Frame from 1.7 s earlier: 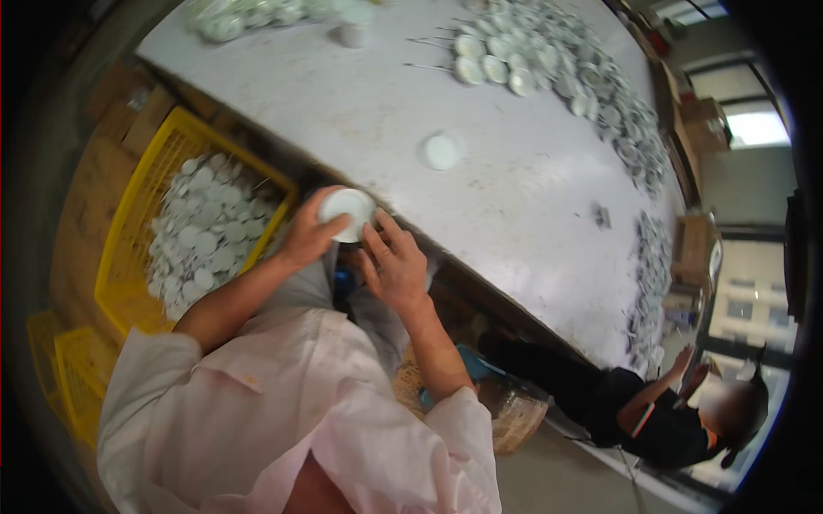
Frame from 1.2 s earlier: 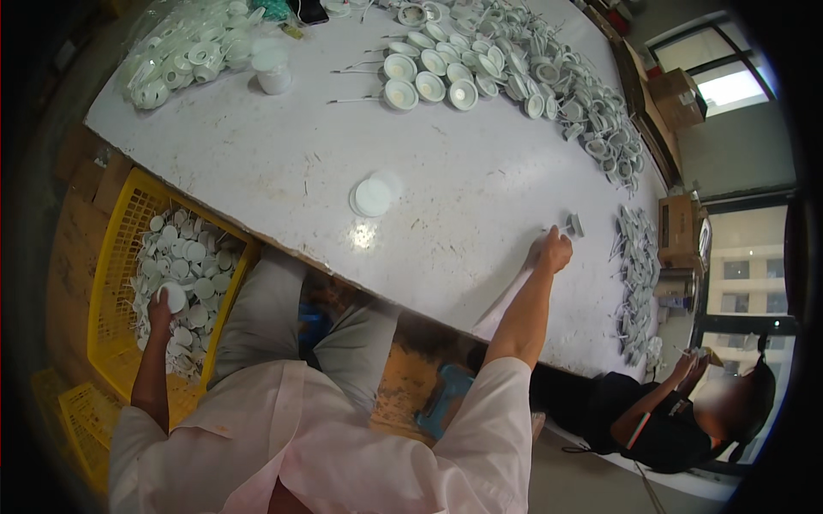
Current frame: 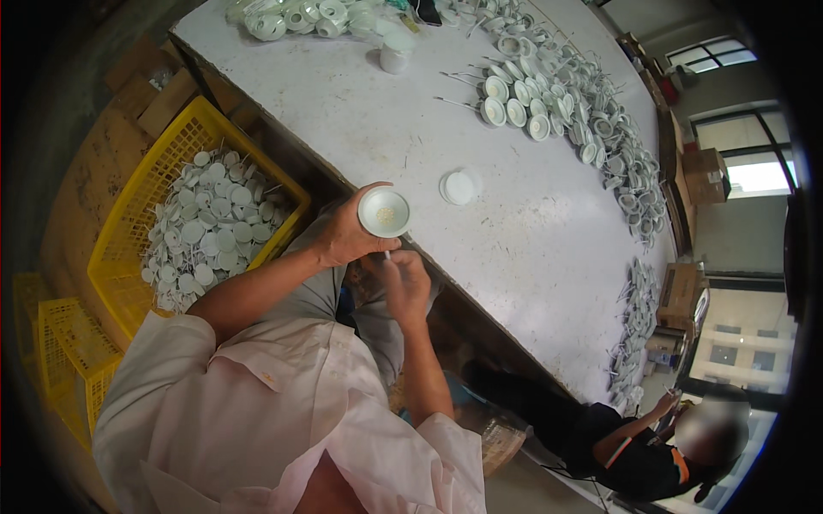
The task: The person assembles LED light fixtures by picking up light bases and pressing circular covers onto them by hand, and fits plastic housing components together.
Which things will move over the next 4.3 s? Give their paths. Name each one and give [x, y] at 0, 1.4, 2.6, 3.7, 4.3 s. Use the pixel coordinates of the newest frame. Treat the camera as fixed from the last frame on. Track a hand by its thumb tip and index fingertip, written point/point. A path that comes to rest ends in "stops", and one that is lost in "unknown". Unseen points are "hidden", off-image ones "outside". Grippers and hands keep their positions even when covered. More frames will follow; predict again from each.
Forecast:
white wired LED light base: [385, 212] [355, 238] [383, 249] hidden hidden
white wired LED light base: hidden hidden [589, 237] [577, 234] [415, 225]
white circular cover: [459, 188] [454, 215] [386, 238] hidden hidden
left hand: [395, 248]/[388, 188] [372, 260]/[370, 208] [383, 243]/[397, 222] [177, 243]/[170, 233] [401, 263]/[400, 209]
right hand: [390, 263]/[392, 262] [457, 229]/[451, 222] [386, 268]/[389, 246] [563, 261]/[564, 263] [414, 272]/[417, 269]

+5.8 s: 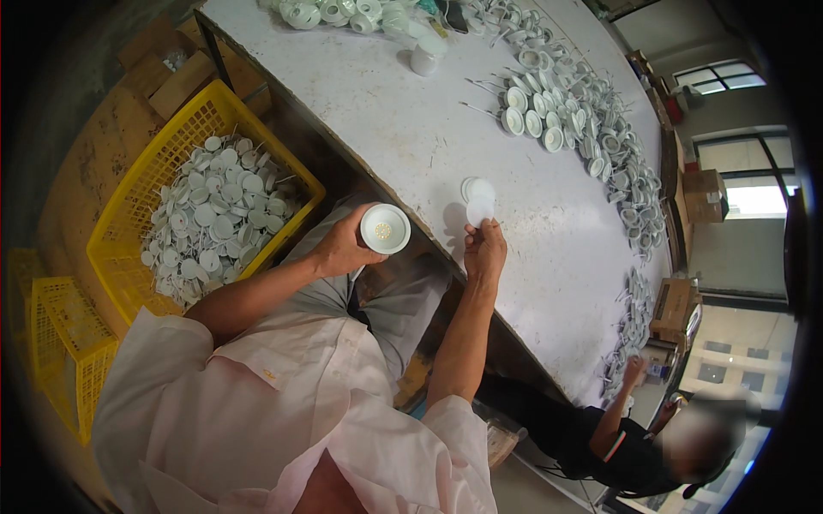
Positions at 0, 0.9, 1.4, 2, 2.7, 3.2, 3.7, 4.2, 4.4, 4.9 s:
white wired LED light base: [385, 229] [406, 234] [407, 237] [374, 202] hidden hidden hidden hidden hidden hidden
white wired LED light base: hidden [583, 233] [583, 233] [583, 233] [575, 234] [546, 247] [415, 220] [376, 232] [380, 232] [389, 231]
white circular cover: [480, 211] [404, 235] [402, 234] [349, 205] hidden hidden hidden hidden hidden hidden
white circular cover: hidden [480, 193] [480, 193] [480, 193] [480, 193] [480, 193] [480, 193] [482, 194] [484, 195] [480, 210]
left hand: [385, 255]/[385, 210] [401, 255]/[407, 215] [399, 237]/[405, 214] [352, 215]/[345, 186] [176, 226]/[172, 221] [317, 231]/[319, 221] [425, 249]/[420, 202] [384, 260]/[380, 216] unknown
right hand: [487, 220]/[482, 214] [416, 265]/[413, 241] [400, 264]/[403, 241] [466, 246]/[481, 231] [560, 266]/[561, 269] [524, 278]/[522, 273] [410, 270]/[410, 260] [486, 195]/[502, 198] [496, 197]/[499, 203] [486, 220]/[482, 214]

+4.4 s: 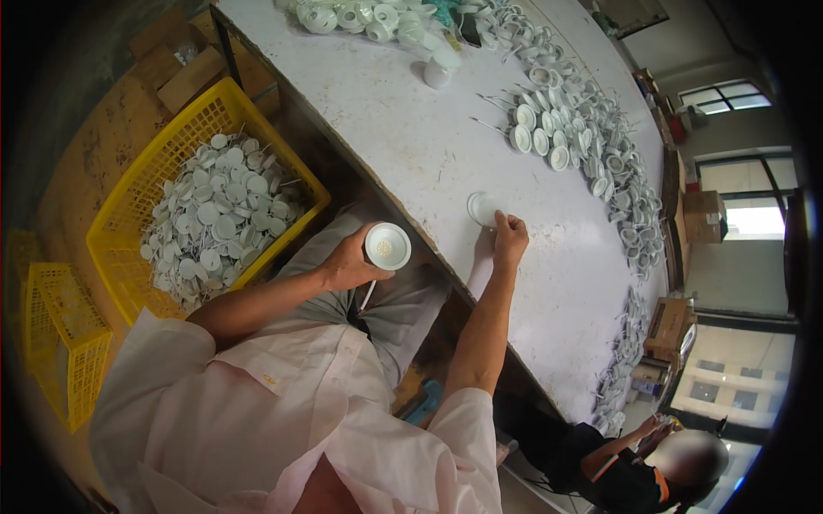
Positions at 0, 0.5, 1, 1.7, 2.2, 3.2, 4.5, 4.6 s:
white wired LED light base: [389, 245] [398, 244] [409, 246] [410, 251] [331, 203] hidden hidden hidden
white wired LED light base: hidden hidden [567, 301] [567, 301] [567, 301] [511, 236] [389, 246] [388, 246]
white circular cover: [489, 211] [484, 226] [422, 245] [406, 247] [324, 202] hidden hidden hidden
white circular cover: hidden hidden [485, 208] [485, 208] [485, 208] [485, 208] [492, 224] [490, 225]
right hand: [500, 213]/[502, 219] [490, 236]/[486, 230] [429, 268]/[433, 251] [402, 274]/[404, 253] [490, 268]/[506, 259] [489, 264]/[486, 267] [500, 231]/[496, 234] [498, 232]/[494, 235]

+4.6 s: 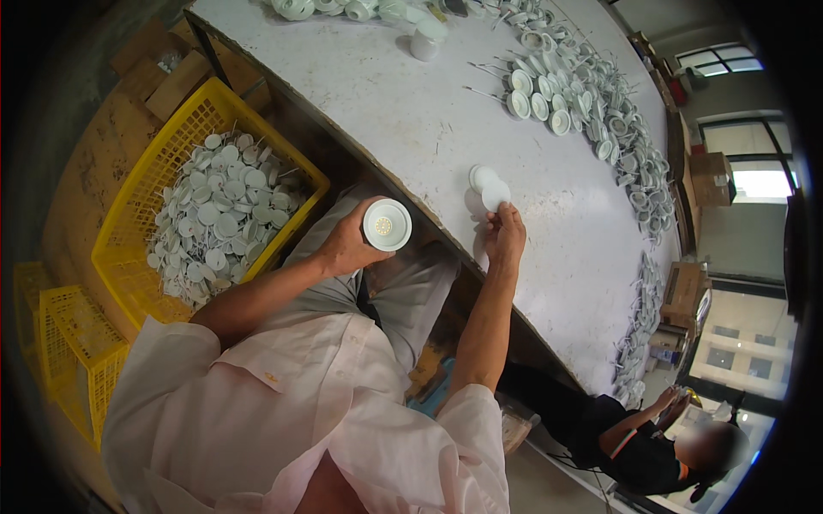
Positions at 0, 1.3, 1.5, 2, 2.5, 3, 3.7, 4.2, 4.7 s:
white wired LED light base: [386, 225] [396, 228] [399, 230] [265, 187] hidden hidden hidden hidden hidden
white wired LED light base: hidden [585, 242] [585, 242] [585, 242] [574, 237] [445, 222] [378, 221] [389, 223] [400, 221]
white circular cover: [495, 195] [395, 224] [397, 226] [258, 188] hidden hidden hidden hidden hidden
white circular cover: hidden [487, 182] [487, 182] [487, 182] [487, 182] [487, 182] [490, 183] [486, 196] [426, 224]
left hand: [393, 253]/[388, 200] [396, 231]/[398, 202] [396, 232]/[401, 204] [248, 182]/[254, 179] [188, 220]/[183, 215] [439, 259]/[437, 203] [386, 249]/[378, 198] [394, 251]/[389, 198] [403, 242]/[402, 198]
right hand: [505, 202]/[500, 205] [406, 225]/[416, 233] [407, 226]/[418, 235] [567, 256]/[571, 256] [563, 258]/[565, 258] [439, 245]/[442, 239] [492, 185]/[502, 191] [495, 203]/[489, 203] [439, 240]/[443, 224]

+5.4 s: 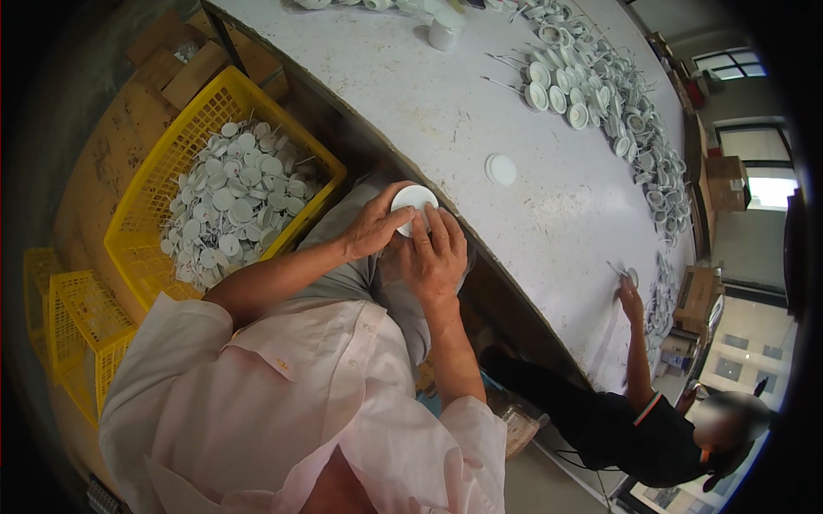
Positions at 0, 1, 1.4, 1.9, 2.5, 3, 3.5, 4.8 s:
white wired LED light base: [414, 208] [267, 178] hidden hidden hidden hidden hidden hidden
white wired LED light base: [629, 276] [629, 276] [628, 224] [596, 210] [437, 199] [404, 198] [388, 203] [409, 207]
white circular cover: [414, 207] [265, 179] hidden hidden hidden hidden hidden hidden
white circular cover: [502, 170] [502, 170] [502, 170] [502, 170] [502, 170] [502, 170] [504, 173] [415, 212]
left hand: [412, 209]/[418, 189] [274, 180]/[263, 167] [203, 218]/[198, 218] [192, 212]/[185, 209] [435, 230]/[431, 210] [405, 233]/[402, 203] [401, 240]/[398, 210] [419, 224]/[421, 202]
right hand: [408, 240]/[417, 213] [593, 245]/[604, 247] [600, 257]/[600, 264] [564, 261]/[559, 265] [414, 277]/[417, 278] [504, 184]/[520, 185] [515, 174]/[521, 182] [420, 248]/[421, 224]

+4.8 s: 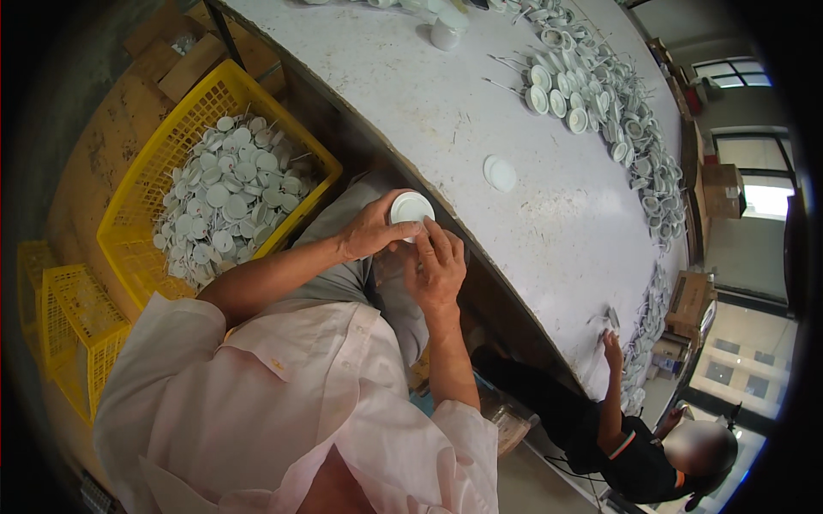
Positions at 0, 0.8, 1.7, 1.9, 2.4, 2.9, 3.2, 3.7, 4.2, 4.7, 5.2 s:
white wired LED light base: [611, 319] [611, 319] [602, 279] [586, 268] [465, 213] [407, 186] [389, 193] [390, 203] [402, 210] [416, 209] [411, 214]
white circular cover: [502, 175] [502, 175] [502, 175] [502, 175] [502, 175] [502, 175] [504, 176] [507, 185] [514, 206] [433, 219] [414, 215]
left hand: [417, 227]/[418, 204] [413, 217]/[419, 201] [182, 202]/[175, 203] [222, 186]/[219, 184] [449, 248]/[453, 201] [420, 226]/[415, 174] [405, 233]/[402, 184] [405, 241]/[403, 192] [409, 245]/[408, 197] [421, 243]/[426, 199] [415, 218]/[423, 202]
right hand: [416, 250]/[419, 227] [410, 246]/[414, 227] [580, 294]/[577, 300] [560, 283]/[555, 288] [441, 270]/[443, 276] [497, 195]/[515, 194] [503, 180]/[521, 183] [515, 193]/[525, 189] [523, 215]/[524, 206] [436, 243]/[438, 229] [411, 247]/[413, 231]

